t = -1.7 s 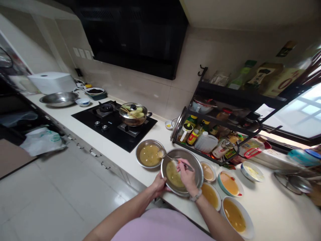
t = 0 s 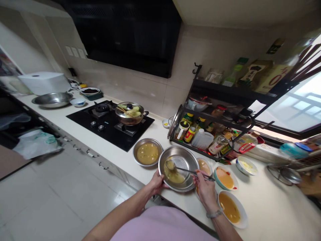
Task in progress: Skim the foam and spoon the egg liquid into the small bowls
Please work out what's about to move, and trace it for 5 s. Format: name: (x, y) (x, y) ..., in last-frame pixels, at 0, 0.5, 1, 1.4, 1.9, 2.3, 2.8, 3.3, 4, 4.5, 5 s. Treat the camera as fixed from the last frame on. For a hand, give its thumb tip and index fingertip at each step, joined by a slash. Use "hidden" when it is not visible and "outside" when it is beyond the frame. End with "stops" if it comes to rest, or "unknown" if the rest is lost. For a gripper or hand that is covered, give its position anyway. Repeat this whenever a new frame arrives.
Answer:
steel ladle with dark handle: (189, 171) (170, 157) (177, 160) (183, 174) (188, 173) (187, 168) (167, 157) (183, 166) (191, 177) (190, 173) (172, 158)
right hand: (197, 171)/(196, 170) (177, 155)/(176, 156) (183, 164)/(178, 161) (188, 177)/(186, 175) (196, 172)/(194, 172) (194, 167)/(194, 167) (172, 157)/(169, 157) (187, 170)/(184, 167) (198, 176)/(196, 176) (198, 172)/(197, 172) (180, 156)/(180, 156)

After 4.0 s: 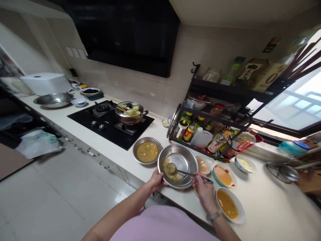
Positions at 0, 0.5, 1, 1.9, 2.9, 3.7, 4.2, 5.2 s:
steel ladle with dark handle: (190, 174) (189, 170) (171, 155) (181, 169) hidden (163, 155) (183, 166) (188, 170)
right hand: (197, 173)/(195, 173) (196, 169)/(196, 169) (179, 154)/(178, 154) (185, 174)/(183, 172) unknown

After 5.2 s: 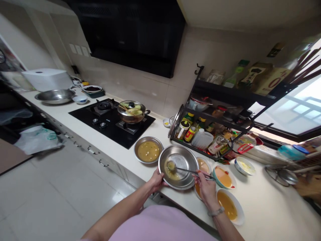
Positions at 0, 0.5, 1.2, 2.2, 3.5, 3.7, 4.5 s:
steel ladle with dark handle: (189, 171) (176, 156) (180, 162) (194, 171) (193, 166) (198, 174) (195, 173)
left hand: (167, 175)/(165, 165) (166, 175)/(166, 166) (166, 175)/(166, 167) (168, 172)/(167, 164) (169, 169)/(166, 161) (169, 169)/(166, 159) (168, 173)/(167, 167)
right hand: (198, 171)/(197, 171) (184, 155)/(184, 156) (184, 165)/(182, 162) (201, 170)/(200, 170) (197, 167)/(194, 165) (202, 177)/(200, 176) (203, 171)/(203, 172)

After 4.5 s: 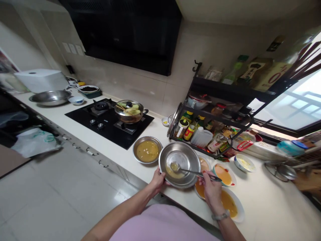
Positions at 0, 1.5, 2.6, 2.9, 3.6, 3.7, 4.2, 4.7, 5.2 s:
steel ladle with dark handle: (195, 173) (186, 174) (176, 158) (174, 155) (195, 170) (198, 175) (196, 179) (200, 171) (192, 162)
left hand: (168, 173)/(167, 166) (168, 169)/(166, 160) (169, 173)/(167, 165) (168, 175)/(168, 166) (167, 170)/(165, 161) (168, 169)/(165, 159) (170, 170)/(168, 159) (169, 172)/(167, 165) (168, 168)/(166, 162)
right hand: (203, 170)/(202, 171) (192, 181)/(188, 178) unknown

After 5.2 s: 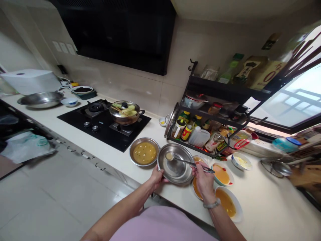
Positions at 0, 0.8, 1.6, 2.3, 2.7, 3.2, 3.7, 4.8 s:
steel ladle with dark handle: (190, 163) (160, 156) (165, 158) (185, 171) (175, 165) (159, 160) (164, 160) (179, 168)
left hand: (166, 170)/(164, 163) (137, 162)/(137, 166) (136, 159)/(132, 165) stops
right hand: (196, 162)/(196, 163) (163, 162)/(157, 160) (171, 158)/(171, 159) (188, 174)/(188, 172) (178, 174)/(174, 170) (161, 160)/(160, 161) (171, 160)/(171, 160) (180, 173)/(177, 169)

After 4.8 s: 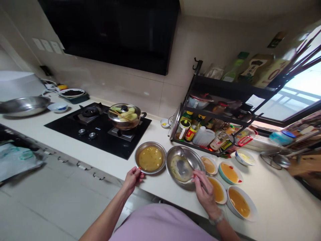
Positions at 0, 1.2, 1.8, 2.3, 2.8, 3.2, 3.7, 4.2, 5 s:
steel ladle with dark handle: (194, 173) (175, 167) (196, 171) (182, 170) (168, 168) (173, 166) (175, 167) (191, 166) (175, 165)
right hand: (195, 178)/(191, 174) (182, 166)/(182, 166) (202, 173)/(201, 172) (189, 179)/(184, 174) (172, 169)/(170, 168) (179, 166)/(179, 166) (181, 167)/(181, 167) (199, 168)/(198, 167) (180, 172)/(176, 170)

